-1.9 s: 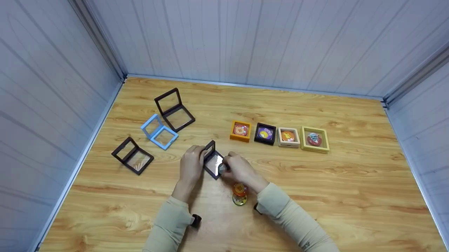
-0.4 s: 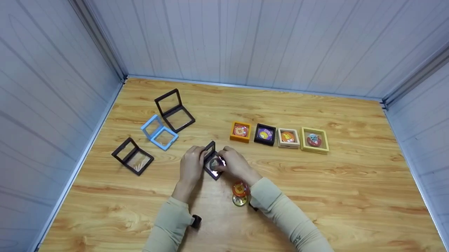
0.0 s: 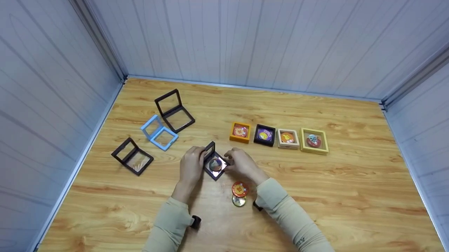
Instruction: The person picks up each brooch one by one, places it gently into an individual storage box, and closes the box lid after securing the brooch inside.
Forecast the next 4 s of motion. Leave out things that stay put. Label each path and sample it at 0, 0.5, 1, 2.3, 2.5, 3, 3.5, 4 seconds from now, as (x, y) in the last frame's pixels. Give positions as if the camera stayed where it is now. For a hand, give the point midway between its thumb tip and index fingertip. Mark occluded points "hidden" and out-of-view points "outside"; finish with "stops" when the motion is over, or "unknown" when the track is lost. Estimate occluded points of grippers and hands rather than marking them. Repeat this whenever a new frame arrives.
left hand: (204, 149) (204, 149) (208, 153) (220, 172) (220, 170) (205, 156) (174, 134) (148, 127)

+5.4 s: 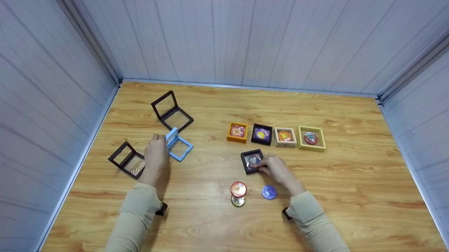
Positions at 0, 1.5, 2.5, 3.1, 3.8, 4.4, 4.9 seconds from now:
small black display box: (253, 161) (290, 165) (311, 165) (319, 165) stops
dark multicolored round brooch: (253, 162) (290, 166) (311, 165) (319, 165) stops
light blue display box: (177, 145) (216, 160) (222, 163) stops
left hand: (161, 139) (202, 147) (209, 149) stops
right hand: (255, 167) (291, 172) (313, 172) (322, 172) (301, 170) (273, 181) (265, 191)

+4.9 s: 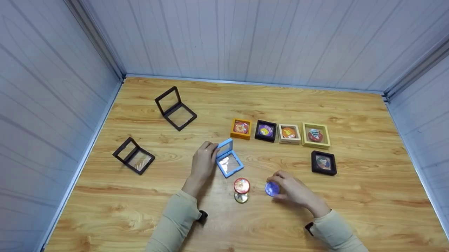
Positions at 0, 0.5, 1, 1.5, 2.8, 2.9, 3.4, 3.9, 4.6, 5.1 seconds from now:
blue round brooch: (272, 188) (272, 189) (272, 188) (262, 178) (230, 162) stops
right hand: (268, 188) (268, 189) (267, 187) (258, 177) (225, 161) (224, 161) (225, 162) (227, 161) (238, 164) (237, 165)

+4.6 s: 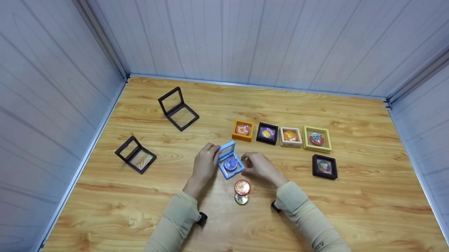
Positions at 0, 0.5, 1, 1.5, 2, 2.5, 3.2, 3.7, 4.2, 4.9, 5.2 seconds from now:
light blue display box: (229, 161) (231, 163) (231, 163) (231, 163) (231, 163) (230, 164) (230, 164) (235, 163) (247, 164) (266, 168) (271, 171)
blue round brooch: (230, 164) (230, 164) (230, 164) (230, 164) (230, 164) (230, 164) (230, 164) (236, 163) (248, 164) (266, 168) (271, 171)
left hand: (219, 148) (221, 152) (227, 165) (229, 172) (230, 173) (220, 159) (191, 121) (173, 103) (162, 97) stops
right hand: (239, 165) (238, 167) (239, 167) (238, 166) (239, 166) (237, 166) (234, 169) (239, 169) (250, 170) (269, 175) (274, 178)

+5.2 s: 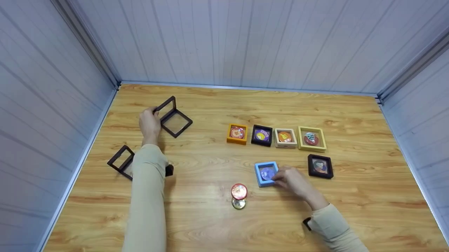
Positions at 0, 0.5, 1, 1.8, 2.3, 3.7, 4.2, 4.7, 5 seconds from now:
light blue display box: (267, 174) (275, 174) (283, 172) (292, 168) (293, 163) stops
blue round brooch: (267, 174) (275, 174) (283, 172) (292, 168) (293, 163) stops
large black display box: (172, 118) (177, 124) (184, 134) (198, 149) (208, 160) (216, 168) stops
left hand: (155, 108) (159, 113) (166, 120) (179, 134) (190, 143) (198, 151) stops
right hand: (271, 180) (279, 181) (287, 179) (296, 175) (295, 170) (259, 180) (244, 188) (237, 190) (236, 191)

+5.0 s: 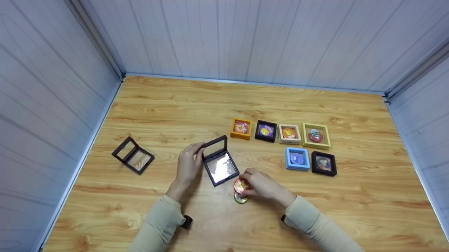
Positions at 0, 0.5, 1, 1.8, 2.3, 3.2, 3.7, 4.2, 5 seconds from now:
red and orange round brooch: (241, 185) (241, 186) (240, 185) (225, 170) (220, 166) stops
left hand: (202, 145) (202, 145) (201, 144) (202, 144) (201, 144) (202, 145) (202, 146) (204, 151) (213, 170)
right hand: (238, 185) (237, 186) (237, 184) (221, 169) (216, 164) (219, 165) (231, 168) (232, 171) (234, 171)

